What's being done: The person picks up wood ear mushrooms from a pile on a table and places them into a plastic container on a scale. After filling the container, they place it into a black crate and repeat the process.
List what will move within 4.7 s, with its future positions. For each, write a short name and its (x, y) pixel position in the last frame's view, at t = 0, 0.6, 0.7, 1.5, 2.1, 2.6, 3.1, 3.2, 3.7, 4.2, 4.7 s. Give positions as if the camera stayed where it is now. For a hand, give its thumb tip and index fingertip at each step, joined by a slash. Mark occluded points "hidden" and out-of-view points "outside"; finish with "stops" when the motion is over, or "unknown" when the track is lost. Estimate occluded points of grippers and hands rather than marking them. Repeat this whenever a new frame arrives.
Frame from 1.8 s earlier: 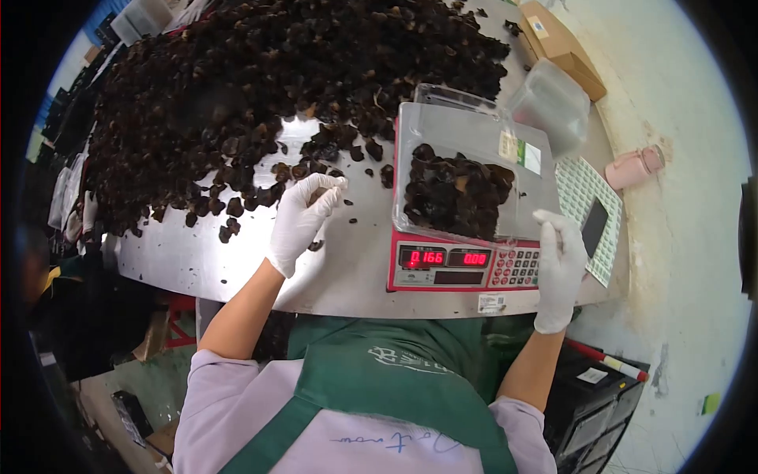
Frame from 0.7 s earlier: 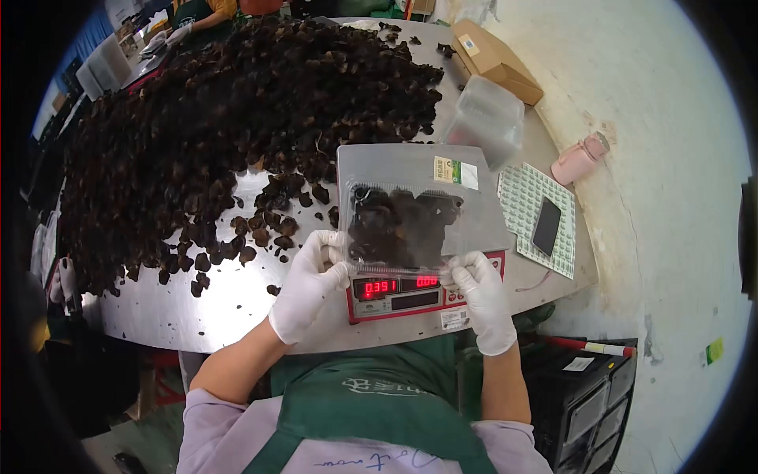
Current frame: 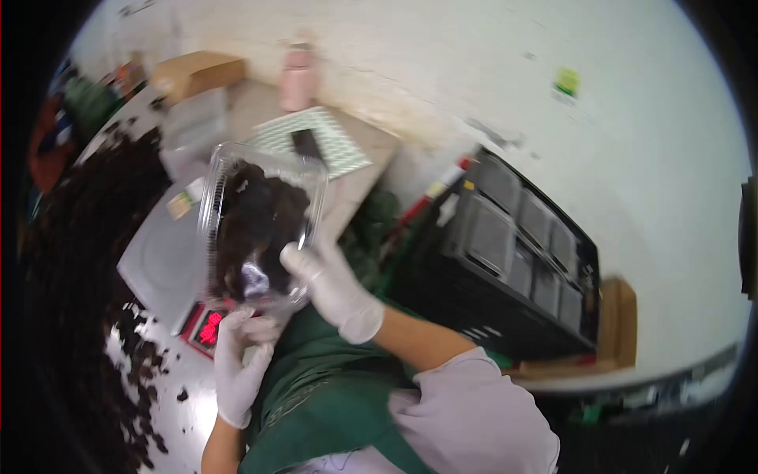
clear plastic clamshell container: hidden hidden hidden (195, 142) (175, 262) (171, 264) stops
handful of wood ear mushrooms: hidden hidden hidden hidden hidden (148, 297) (184, 273) (184, 273) (184, 273) hidden hidden
handful of wood ear mushrooms: hidden hidden hidden hidden hidden hidden hidden (134, 318) (110, 334) (144, 288) hidden
left hand: (263, 345)/(245, 313) (238, 345)/(242, 333) (237, 347)/(240, 335) (136, 329)/(128, 315) (167, 310)/(161, 308) (135, 310)/(117, 298) (135, 322)/(122, 310) (138, 326)/(128, 315) (95, 323)/(103, 314) (137, 314)/(126, 297) (96, 362)/(101, 356)
right hand: (285, 255)/(298, 202) (537, 247)/(553, 237) (535, 235)/(550, 220) (203, 134)/(207, 127) (201, 296)/(184, 286) (205, 298)/(184, 291) (196, 291)/(183, 271) (196, 286)/(184, 268) (202, 281)/(188, 270) (215, 266)/(200, 258) (213, 253)/(203, 245)

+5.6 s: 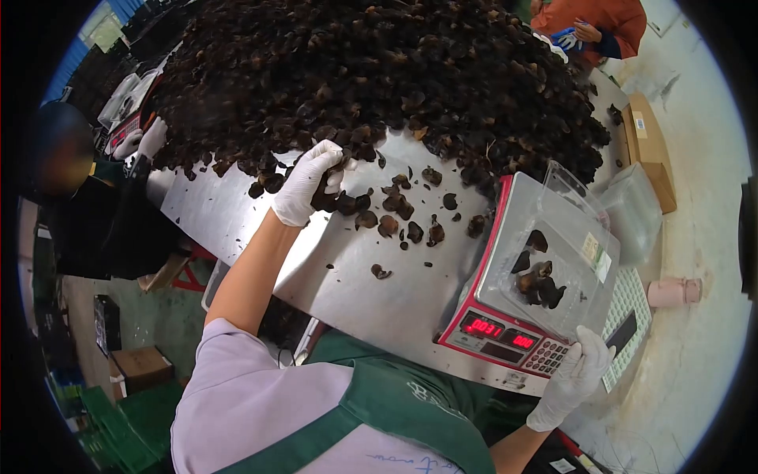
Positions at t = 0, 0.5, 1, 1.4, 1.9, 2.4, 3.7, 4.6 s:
handful of wood ear mushrooms: (332, 175) (383, 193) (403, 206) (418, 202) (444, 170) (474, 201) (573, 337) hidden
left hand: (343, 154)/(342, 157) (393, 196)/(392, 191) (405, 209)/(406, 196) (430, 205)/(428, 196) (449, 178)/(449, 170) (479, 200)/(477, 194) (561, 349)/(584, 329) (305, 257)/(308, 250)
right hand: (576, 343)/(581, 332) (574, 347)/(580, 335) (573, 345)/(579, 333) (577, 346)/(582, 336) (578, 350)/(584, 339) (558, 350)/(569, 334) (575, 344)/(577, 340) (383, 320)/(380, 311)

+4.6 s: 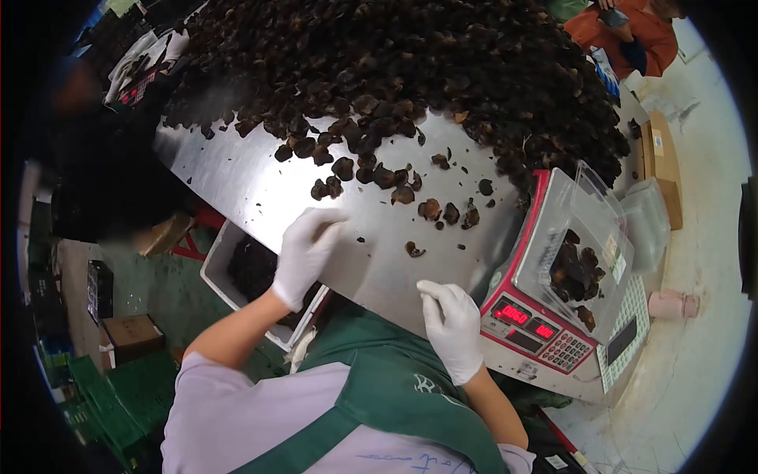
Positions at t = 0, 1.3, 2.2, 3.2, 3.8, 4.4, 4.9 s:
dark wood ear mushroom piece: hidden hidden hidden hidden (442, 160) (469, 177) (493, 193)
left hand: (341, 226)/(345, 220) (358, 104)/(361, 109) (387, 109)/(399, 100) (471, 220)/(478, 213) (417, 194)/(421, 187) (439, 181)/(445, 172) (488, 187)/(489, 188)
right hand: (418, 300)/(416, 290) (413, 304)/(407, 293) (415, 312)/(413, 301) (580, 332)/(592, 317) (405, 322)/(404, 316) stops

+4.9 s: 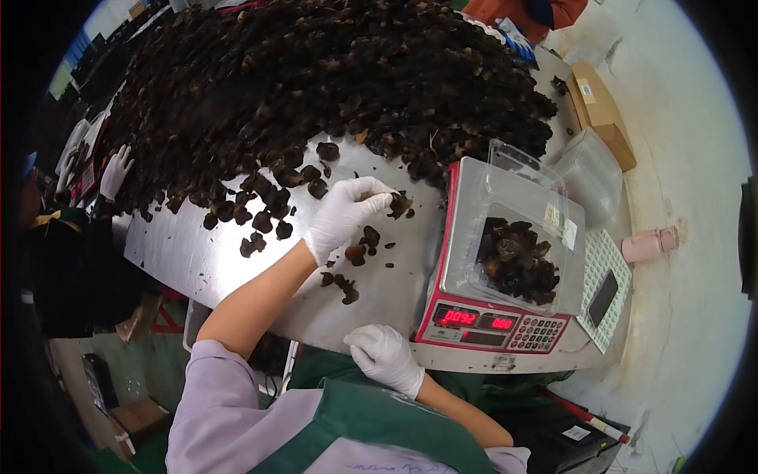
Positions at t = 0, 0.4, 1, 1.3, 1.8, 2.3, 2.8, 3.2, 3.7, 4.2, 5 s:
dark wood ear mushroom piece: (399, 205) (369, 229) hidden hidden hidden hidden hidden hidden hidden hidden hidden
left hand: (390, 202)/(394, 201) (368, 218)/(363, 223) (481, 226)/(494, 208) (387, 205)/(390, 172) (411, 240)/(423, 216) (349, 309)/(356, 243) (405, 263)/(405, 255) (232, 299)/(228, 299) (159, 299)/(155, 282) (164, 215)/(160, 189) (359, 162)/(358, 133)
right hand: (352, 347)/(352, 341) (353, 348)/(353, 344) (355, 350)/(355, 348) (355, 351)/(354, 345) (353, 350)/(352, 342) (353, 350)/(352, 342) (356, 348)/(353, 343) (344, 286)/(353, 248) (224, 351)/(207, 309) (225, 361)/(201, 326) (329, 318)/(329, 279)

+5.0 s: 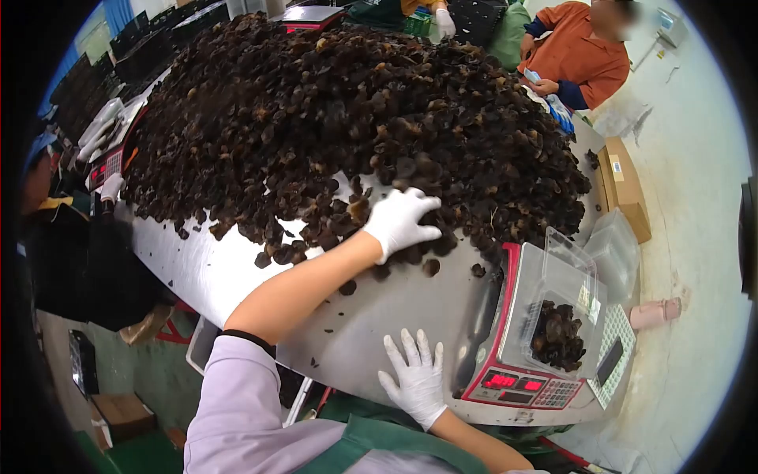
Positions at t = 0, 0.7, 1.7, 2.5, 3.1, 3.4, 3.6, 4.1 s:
light brown wood ear mushroom piece: hidden hidden hidden (418, 313) (322, 360) hidden hidden hidden
left hand: (432, 233)/(433, 203) (367, 355)/(379, 325) (314, 323)/(318, 318) (365, 352)/(364, 325) (328, 360)/(333, 354) (293, 380)/(286, 358) (316, 339)/(319, 327) (344, 246)/(342, 243)
right hand: (382, 374)/(388, 339) (398, 378)/(397, 358) (413, 394)/(409, 382) (428, 317)/(422, 315) (406, 346)/(405, 334) (377, 361)/(382, 339) (389, 358)/(397, 357) (419, 362)/(423, 349)

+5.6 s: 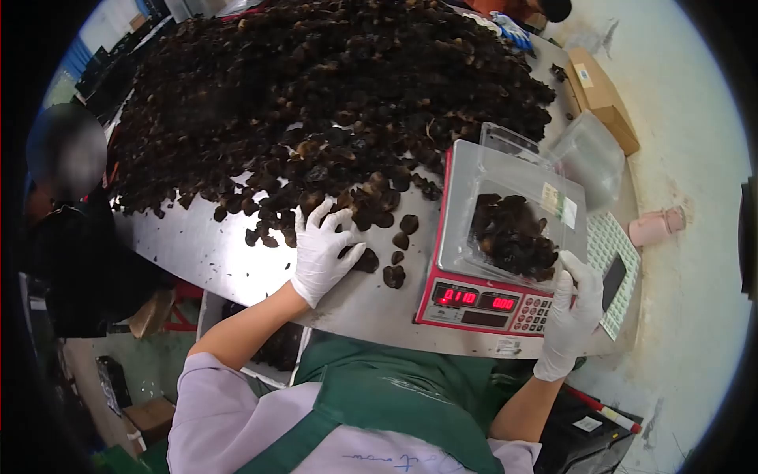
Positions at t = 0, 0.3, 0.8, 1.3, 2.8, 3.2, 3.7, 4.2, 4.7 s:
round brown wood ear mushroom piece: hidden hidden hidden hidden (581, 192) (557, 178) (545, 176) (584, 192) hidden
handful of wood ear mushrooms: hidden hidden hidden hidden hidden hidden (386, 233) (394, 217) (529, 201)
left hand: (357, 245)/(359, 236) (365, 207)/(366, 195) (250, 319)/(239, 309) (373, 268)/(368, 222) (474, 238)/(481, 209) (360, 258)/(365, 248) (389, 247)/(392, 215) (399, 222)/(404, 211) (537, 214)/(557, 192)
right hand: (562, 273)/(565, 257) (548, 284)/(550, 266) (477, 283)/(478, 265) (503, 302)/(506, 286) (568, 308)/(576, 297) (555, 182)/(555, 167) (549, 164)/(548, 150) (563, 185)/(566, 179) (592, 252)/(589, 241)

